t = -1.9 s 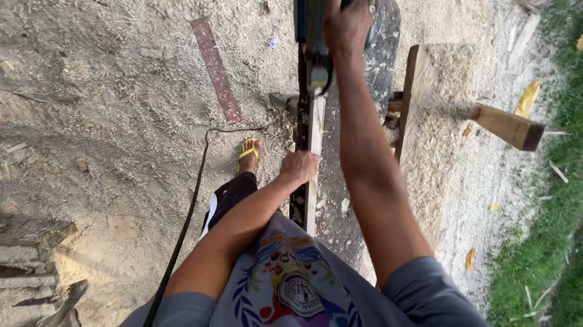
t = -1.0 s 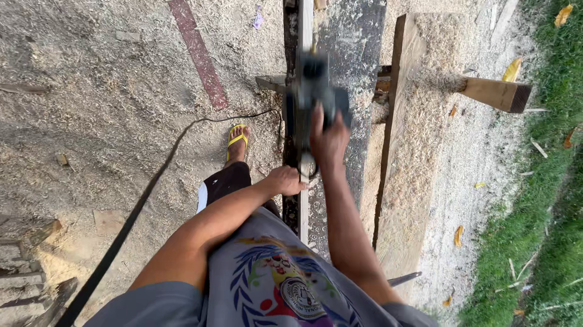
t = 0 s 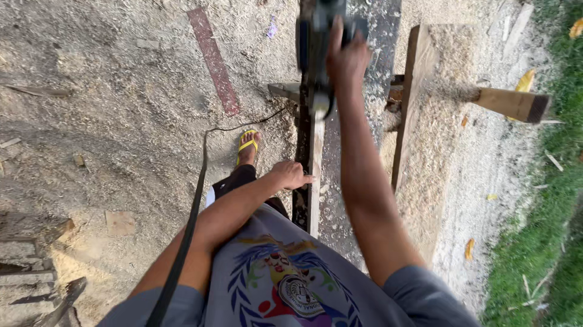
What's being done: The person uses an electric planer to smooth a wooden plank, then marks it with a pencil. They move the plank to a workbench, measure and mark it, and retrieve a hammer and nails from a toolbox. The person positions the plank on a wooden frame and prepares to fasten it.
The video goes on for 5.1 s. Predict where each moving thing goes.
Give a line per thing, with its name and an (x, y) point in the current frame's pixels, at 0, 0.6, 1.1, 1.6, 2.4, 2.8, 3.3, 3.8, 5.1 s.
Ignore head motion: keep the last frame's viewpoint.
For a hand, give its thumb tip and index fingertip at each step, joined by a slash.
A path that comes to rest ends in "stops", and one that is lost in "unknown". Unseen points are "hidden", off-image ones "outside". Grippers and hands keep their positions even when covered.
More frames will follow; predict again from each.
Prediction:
dark green electric planer: (324, 41) (330, 106) outside (321, 145) (319, 275) (323, 251) (324, 197) (328, 136) (332, 10)
pale wooden plank: (317, 136) (315, 159) (319, 116) (312, 149) stops
left hand: (320, 180)/(294, 184) (318, 200)/(299, 187) (327, 172)/(307, 178) (297, 168)/(288, 176) (287, 212)/(280, 215) (284, 208)/(275, 205) (292, 199)/(286, 198) (302, 177)/(295, 179) (287, 122)/(281, 114)
right hand: (336, 14)/(342, 35) (335, 113)/(336, 124) outside unknown

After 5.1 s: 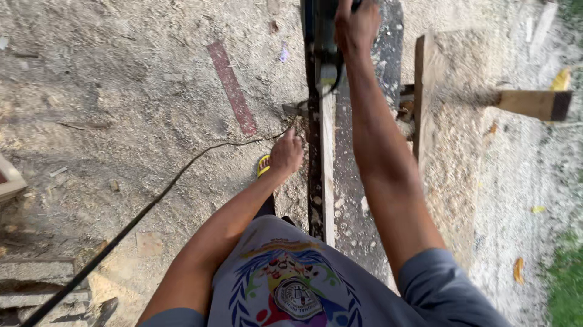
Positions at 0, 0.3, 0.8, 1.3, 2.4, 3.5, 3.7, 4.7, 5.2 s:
dark green electric planer: (326, 23) (371, 161) (406, 279) (414, 303) (414, 303) (414, 303) (405, 296) (365, 316) (344, 320)
pale wooden plank: (328, 123) (328, 123) (322, 162) (339, 194) (365, 276) (335, 221) (332, 215) (327, 224) (328, 233)
left hand: (298, 134)/(293, 128) (315, 166)/(306, 175) (340, 239)/(325, 236) (350, 251)/(340, 241) (353, 322)/(357, 306) (339, 275)/(341, 271) (341, 274)/(343, 269) (338, 241)/(319, 241) (351, 284)/(336, 265)
right hand: outside/(357, 6) (395, 151)/(382, 165) (432, 268)/(414, 266) (368, 278)/(367, 252) outside (365, 301)/(369, 280) (403, 276)/(427, 280) (365, 311)/(358, 312) (335, 322)/(337, 316)

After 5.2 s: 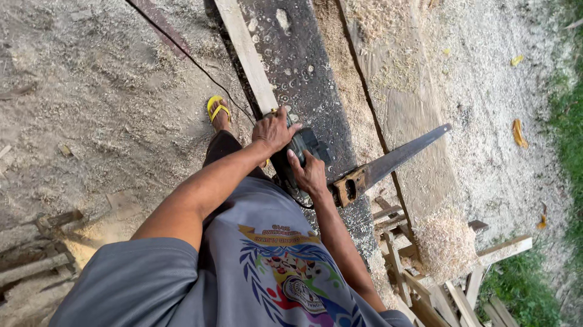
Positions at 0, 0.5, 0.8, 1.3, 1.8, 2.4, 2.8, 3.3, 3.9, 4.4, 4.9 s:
dark green electric planer: (299, 147) (295, 152) (288, 146) (275, 114) (256, 72) outside outside outside outside outside outside
pale wooden plank: (244, 50) (244, 50) (244, 50) (234, 19) outside (246, 58) (232, 18) outside outside outside outside
left hand: (303, 122)/(282, 110) (294, 136)/(287, 122) (259, 63)/(248, 45) (245, 42)/(240, 33) (223, 9)/(220, 8) (208, 14)/(206, 11) outside outside (229, 9)/outside (246, 34)/(211, 5) (242, 30)/outside
right hand: (290, 153)/(299, 159) (289, 158)/(297, 161) (286, 155)/(294, 160) (271, 122)/(281, 132) (257, 77)/(267, 91) outside outside outside outside outside outside

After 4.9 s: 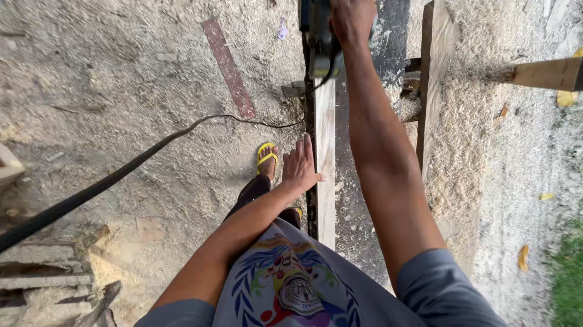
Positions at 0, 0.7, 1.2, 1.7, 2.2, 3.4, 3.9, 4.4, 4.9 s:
dark green electric planer: (323, 23) (391, 239) (405, 263) (403, 268) stops
pale wooden plank: (325, 118) (321, 162) (330, 211) (318, 249) (315, 281) (292, 261) (310, 255) (354, 278) (390, 296)
left hand: (325, 182)/(304, 133) (337, 224)/(314, 220) (340, 242)/(330, 225) (298, 271)/(337, 283) (302, 277)/(328, 281) (280, 314)/(287, 297) (324, 264)/(299, 225) unknown
right hand: outside (413, 246)/(399, 250) (412, 258)/(441, 274) (318, 283)/(326, 266) outside/(341, 288) (292, 266)/(287, 250) (296, 293)/(297, 272) (372, 307)/(370, 303) (358, 308)/(369, 317)

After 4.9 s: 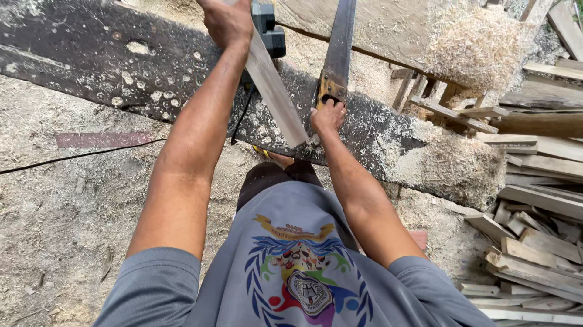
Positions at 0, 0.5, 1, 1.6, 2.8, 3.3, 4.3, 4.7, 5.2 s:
pale wooden plank: (258, 59) (207, 45) (127, 139) (186, 254) outside outside outside outside outside
hand saw with wooden handle: (338, 50) (315, 10) (121, 72) (185, 245) outside outside outside outside outside
left hand: outside (225, 54)/(198, 39) (179, 176)/(151, 177) (225, 270)/(204, 271) (45, 318)/(52, 322) outside outside outside outside
right hand: (309, 105)/(329, 96) (295, 71)/(303, 69) (190, 107)/(198, 101) (177, 233)/(188, 219) outside/(2, 297) outside outside outside outside

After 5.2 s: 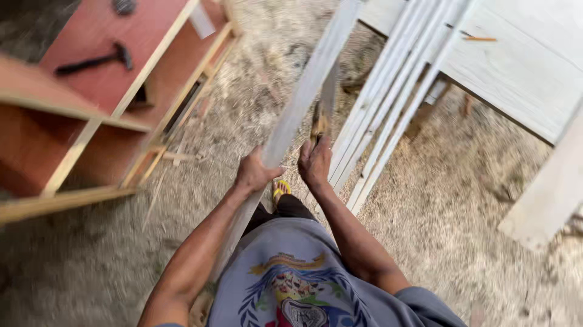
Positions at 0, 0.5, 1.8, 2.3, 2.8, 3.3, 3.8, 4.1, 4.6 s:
pale wooden plank: (291, 118) (322, 51) (424, 10) (423, 1) outside outside outside outside outside
hand saw with wooden handle: (326, 95) (370, 47) outside outside outside outside hidden hidden hidden
orange pencil: (479, 39) hidden (477, 45) (477, 20) outside outside outside outside outside
left hand: (284, 173)/(267, 151) (291, 90)/(289, 70) (383, 27)/(379, 15) (390, 19)/(385, 8) outside outside outside outside outside
right hand: (309, 143)/(319, 134) (329, 99)/(338, 95) (455, 58)/(465, 58) (451, 34)/(453, 38) outside outside outside outside outside

